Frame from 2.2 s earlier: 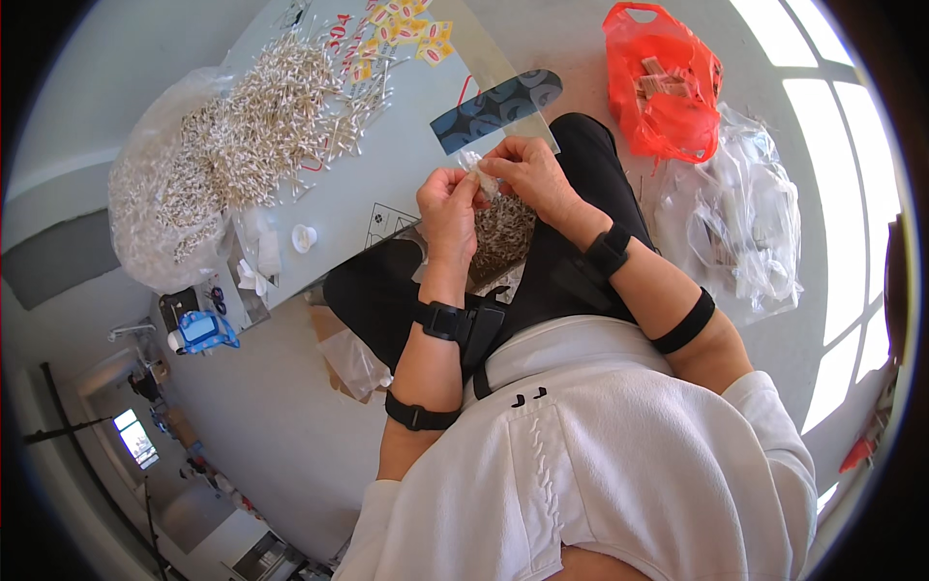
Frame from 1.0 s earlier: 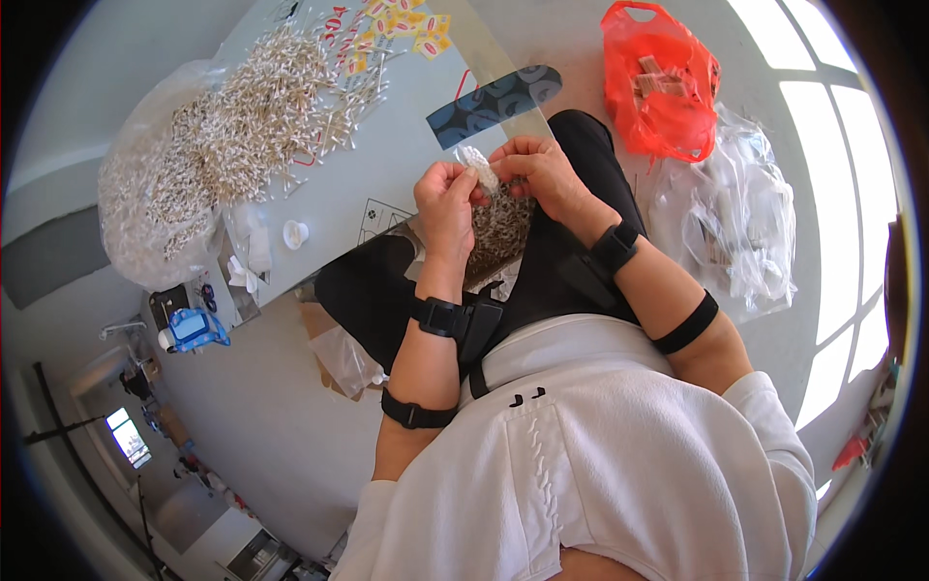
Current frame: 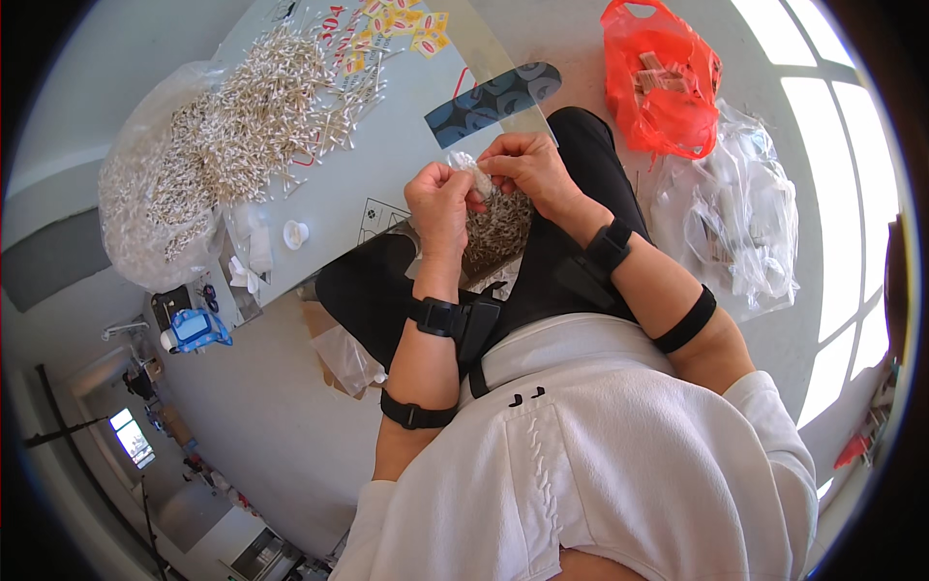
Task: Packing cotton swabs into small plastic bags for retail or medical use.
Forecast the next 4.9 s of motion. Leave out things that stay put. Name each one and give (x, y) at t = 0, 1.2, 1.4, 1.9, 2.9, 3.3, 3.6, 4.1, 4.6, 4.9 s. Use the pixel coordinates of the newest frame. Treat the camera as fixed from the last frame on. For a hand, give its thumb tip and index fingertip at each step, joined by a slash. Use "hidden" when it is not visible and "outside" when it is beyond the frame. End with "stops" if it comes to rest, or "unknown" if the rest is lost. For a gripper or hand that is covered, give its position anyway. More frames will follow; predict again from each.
small clear bag of cotton swabs: (469, 173) (454, 176) (452, 177) (446, 178) (433, 170) (427, 198) (417, 221) (454, 122) (440, 101) (442, 106)
left hand: (468, 171)/(464, 181) (447, 170)/(449, 178) (443, 170)/(445, 178) (432, 171)/(435, 178) (435, 180)/(419, 164) (431, 206)/(416, 191) (421, 234)/(402, 221) (460, 140)/(445, 109) (464, 111)/(455, 83) (465, 115)/(459, 92)
right hand: (482, 163)/(480, 166) (472, 177)/(473, 176) (465, 180)/(470, 179) (452, 185)/(464, 188) (455, 183)/(430, 151) (443, 205)/(405, 171) (430, 232)/(386, 199) (475, 136)/(448, 118) (456, 113)/(442, 92) (454, 119)/(441, 98)

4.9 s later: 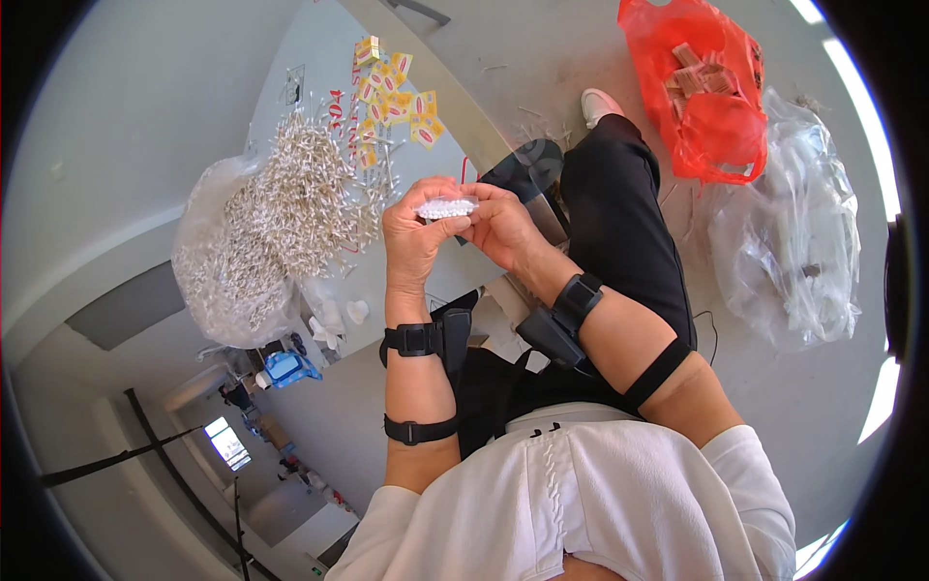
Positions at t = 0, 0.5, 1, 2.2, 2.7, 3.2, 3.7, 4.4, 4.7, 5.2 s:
small clear bag of cotton swabs: (447, 209) (446, 214) (451, 214) (445, 217) (434, 220) (428, 225) (425, 232) (439, 226) (433, 234) (441, 229)
left hand: (468, 220)/(457, 198) (470, 228)/(457, 201) (450, 227)/(441, 220) (433, 222)/(430, 222) (426, 224)/(424, 229) (422, 226)/(418, 236) (419, 233)/(413, 239) (416, 234)/(419, 233) (424, 231)/(427, 236) (429, 230)/(438, 233)
right hand: (465, 216)/(450, 192) (466, 219)/(447, 194) (461, 215)/(447, 195) (453, 216)/(434, 196) (444, 214)/(430, 194) (438, 214)/(422, 206) (432, 219)/(422, 211) (447, 221)/(453, 200) (443, 233)/(445, 227) (447, 225)/(452, 228)

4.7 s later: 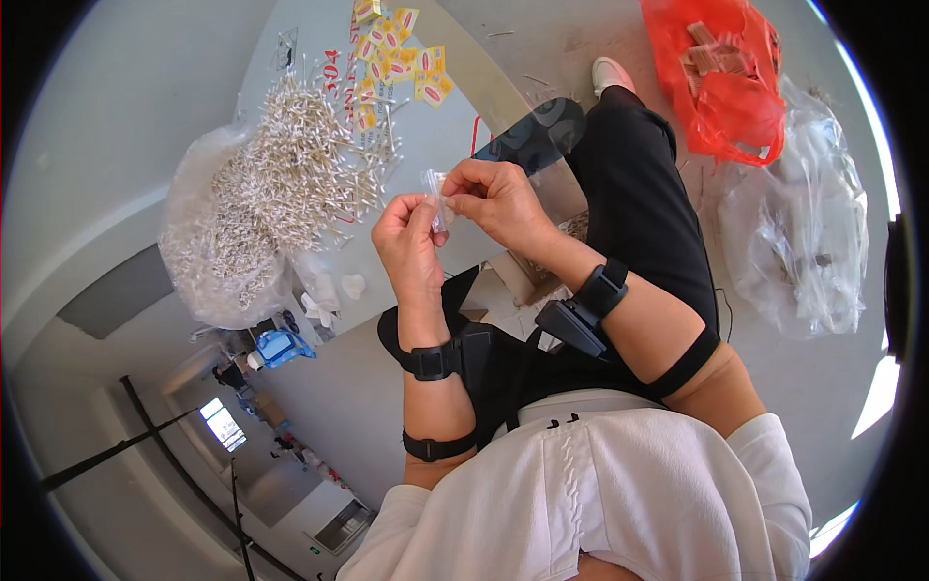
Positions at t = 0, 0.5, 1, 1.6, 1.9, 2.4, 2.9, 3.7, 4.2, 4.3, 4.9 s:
small clear bag of cotton swabs: (438, 200) (448, 195) (452, 193) (465, 188) (462, 188) (462, 190) (454, 187) (449, 185) (449, 190) stops
left hand: (429, 197)/(432, 202) (435, 196)/(444, 200) (436, 192)/(446, 196) (399, 225)/(401, 222) (343, 288)/(344, 289) (354, 281)/(354, 279) (442, 215)/(431, 219) (444, 196)/(441, 204) stops
right hand: (450, 200)/(452, 193) (455, 191)/(460, 194) (455, 186)/(461, 189) (466, 183)/(480, 187) (460, 183)/(480, 190) (460, 184)/(481, 195) (459, 187)/(473, 201) (453, 189)/(462, 197) (459, 189)/(469, 196) (460, 187)/(471, 196) (463, 180)/(468, 194)

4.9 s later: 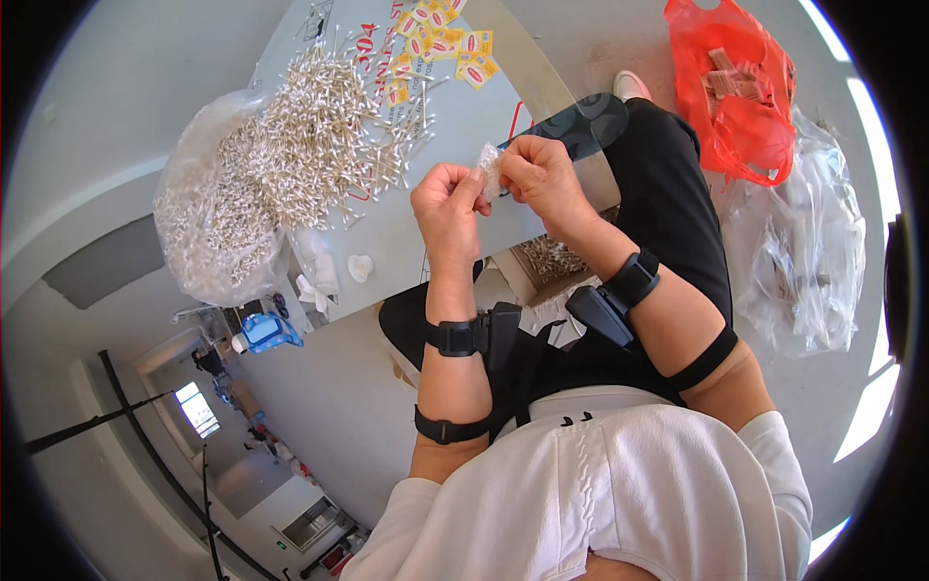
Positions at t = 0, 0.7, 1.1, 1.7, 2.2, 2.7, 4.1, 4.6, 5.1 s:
left hand: (482, 169)/(478, 181) (468, 177)/(474, 166) (476, 175)/(477, 166) (477, 175)/(476, 168) (469, 175)/(473, 173) (465, 175)/(466, 172) (456, 235)/(456, 234) (436, 209)/(438, 212) (396, 197)/(396, 197)

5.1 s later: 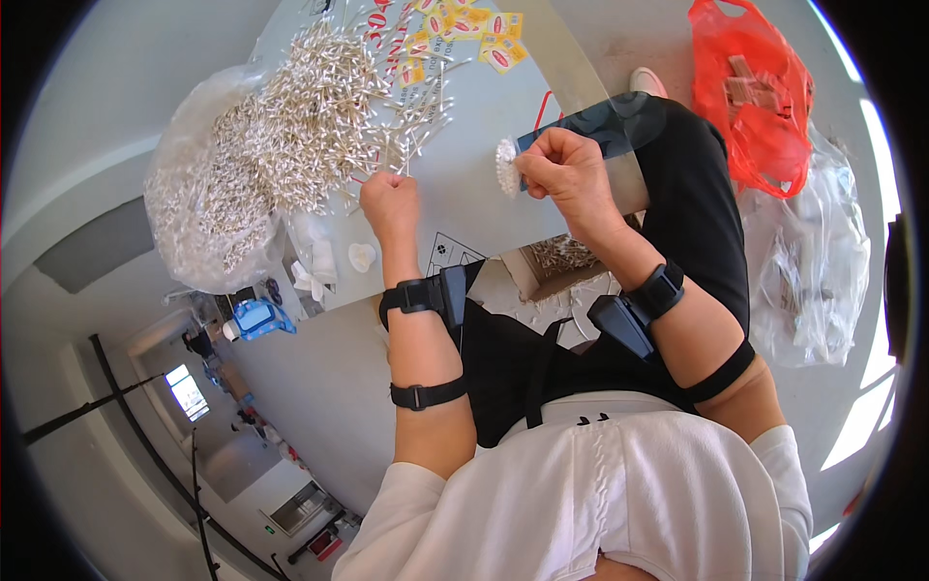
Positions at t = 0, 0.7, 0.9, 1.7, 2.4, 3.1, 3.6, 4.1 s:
small clear bag of cotton swabs: (508, 167) (508, 167) (507, 167) (505, 159) (505, 161) (506, 162) (514, 176) (530, 172)
left hand: (404, 182)/(404, 182) (463, 188)/(466, 176) (460, 187)/(463, 175) (505, 175)/(494, 160) (503, 160)/(494, 157) (505, 189)/(494, 187) (497, 188)/(488, 186) (524, 169)/(520, 168)
right hand: (519, 160)/(536, 167) (515, 158)/(532, 168) (515, 161)/(532, 169) (512, 162)/(530, 171) (513, 165)/(527, 175) (523, 157)/(537, 164) (526, 169)/(527, 161) (543, 162)/(549, 161)

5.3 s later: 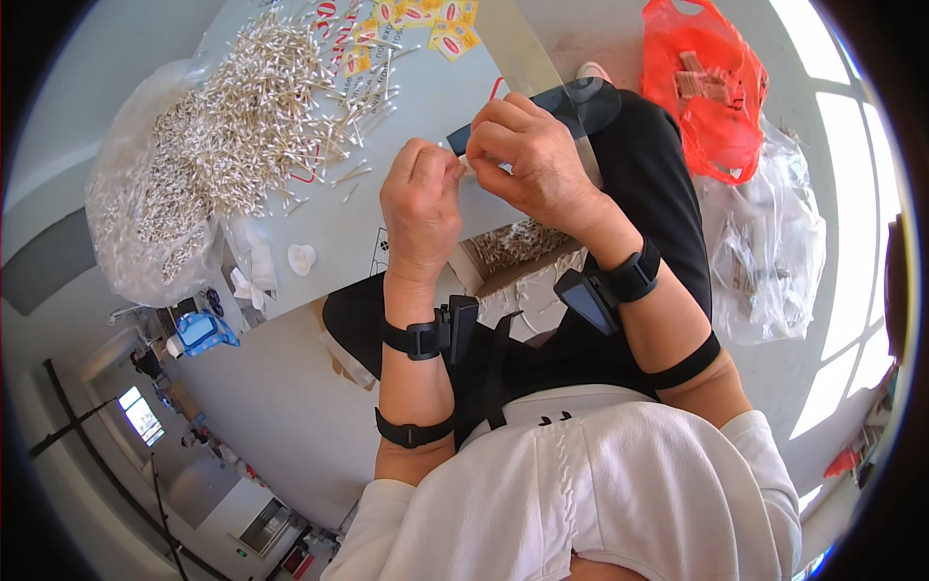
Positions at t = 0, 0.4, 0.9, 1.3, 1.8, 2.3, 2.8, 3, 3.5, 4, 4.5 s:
small clear bag of cotton swabs: (466, 166) (477, 162) (480, 164) (461, 166) (489, 148) (483, 174) (480, 180) (475, 180) (472, 176) (528, 90) (529, 119)
left hand: (455, 163)/(449, 166) (452, 168)/(444, 170) (453, 171)/(448, 172) (450, 166)/(448, 166) (495, 204)/(486, 194) (527, 187)/(497, 149) (528, 190)/(502, 155) (524, 190)/(498, 153) (498, 190)/(478, 150) (453, 173)/(430, 137) (526, 162)/(509, 94)
right hand: (486, 154)/(492, 151) (515, 147)/(518, 141) (490, 170)/(479, 146) (475, 167)/(469, 153) (496, 148)/(488, 153) (485, 180)/(467, 155) (489, 178)/(471, 155) (489, 177)/(468, 151) (486, 176)/(466, 152) (527, 113)/(519, 105) (535, 127)/(525, 98)

